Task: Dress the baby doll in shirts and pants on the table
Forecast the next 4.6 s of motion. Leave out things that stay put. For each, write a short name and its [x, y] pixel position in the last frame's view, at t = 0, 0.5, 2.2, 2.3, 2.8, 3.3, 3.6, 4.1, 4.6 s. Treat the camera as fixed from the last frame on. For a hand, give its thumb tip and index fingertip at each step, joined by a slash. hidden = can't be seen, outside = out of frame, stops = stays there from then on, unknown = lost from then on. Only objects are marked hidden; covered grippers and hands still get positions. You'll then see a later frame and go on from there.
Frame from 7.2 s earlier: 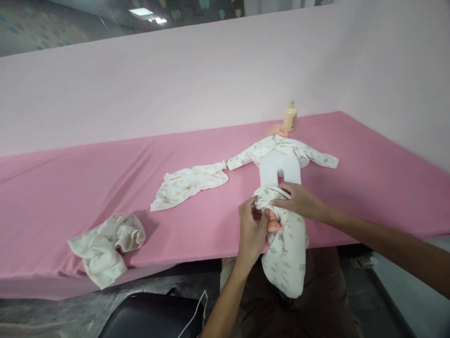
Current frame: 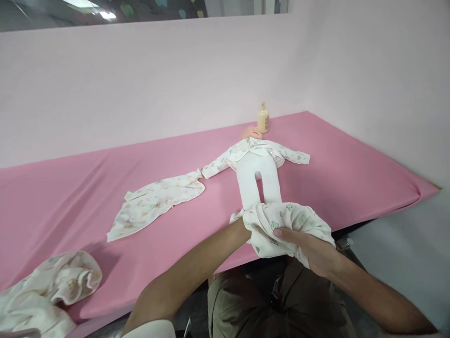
white baby pants with green print: [285, 228] [286, 218] [291, 242] [290, 240] [288, 242] [285, 234] [280, 224] [278, 226] [281, 223]
right hand: [276, 233]/[268, 213] [306, 205]/[299, 199] [276, 252]/[277, 235] [291, 235]/[288, 223] [302, 224]/[296, 216] [296, 214]/[293, 208] [296, 207]/[284, 210] [289, 212]/[278, 210] [287, 215]/[282, 210]

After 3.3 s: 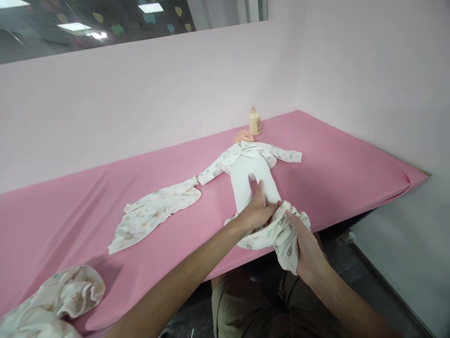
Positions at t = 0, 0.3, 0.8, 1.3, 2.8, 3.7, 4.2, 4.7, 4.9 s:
white baby pants with green print: [278, 233] [271, 223] [270, 225] [273, 222] [268, 219] [267, 217] [268, 216] [266, 217] [263, 218]
left hand: [284, 201]/[263, 186] [295, 247]/[282, 205] [271, 235]/[278, 217] [277, 217]/[278, 217] [275, 216]/[284, 201] [267, 208]/[275, 195] [263, 211]/[265, 199] [244, 227]/[240, 226] [239, 223]/[240, 224]
right hand: [286, 212]/[284, 207] [285, 205]/[274, 209] [279, 211]/[270, 210] [276, 214]/[273, 210] [291, 225]/[286, 219] [290, 198]/[290, 190] [286, 185]/[289, 192] [277, 188]/[284, 192] [277, 189]/[279, 193]

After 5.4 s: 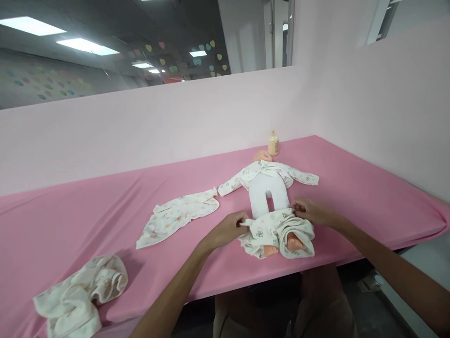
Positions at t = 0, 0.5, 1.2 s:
left hand: [250, 229]/[245, 229] [252, 213]/[248, 213] [243, 224]/[250, 219]
right hand: [293, 212]/[296, 213] [296, 203]/[298, 205] [291, 210]/[292, 210]

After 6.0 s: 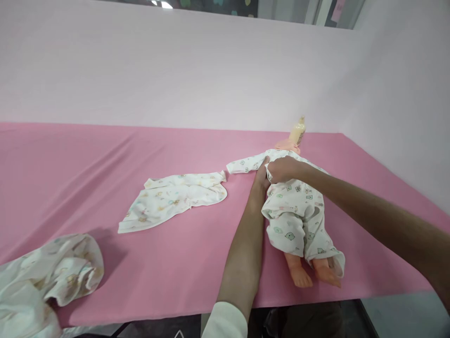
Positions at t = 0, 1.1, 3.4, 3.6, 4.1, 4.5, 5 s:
white baby pants with green print: hidden [292, 206] [300, 207] [300, 207] [326, 212] [396, 242] [396, 242]

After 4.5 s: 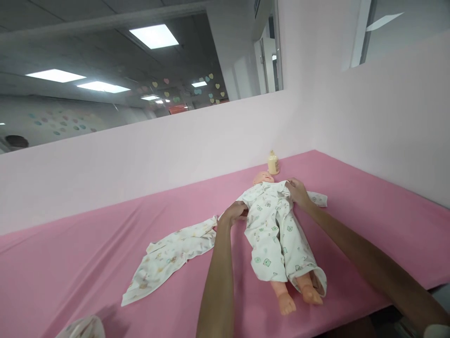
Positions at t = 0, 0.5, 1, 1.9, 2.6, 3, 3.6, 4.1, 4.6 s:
white long-sleeved baby shirt: [266, 190] [266, 185] [270, 194] [270, 197] [271, 198] [271, 195] [270, 200] stops
left hand: [253, 208]/[251, 208] [245, 186]/[247, 191] [259, 207]/[255, 205] [247, 225]/[250, 220] [246, 229]/[248, 229] [259, 213]/[260, 218] [265, 224]/[268, 225] [262, 288]/[269, 274] [262, 272]/[268, 269]
right hand: [286, 183]/[283, 184] [278, 173]/[286, 181] [295, 201]/[293, 199] [294, 208]/[300, 217] [302, 220]/[304, 221] [284, 205]/[283, 210] [281, 217]/[283, 224] [285, 215]/[288, 224] [284, 215]/[287, 223]

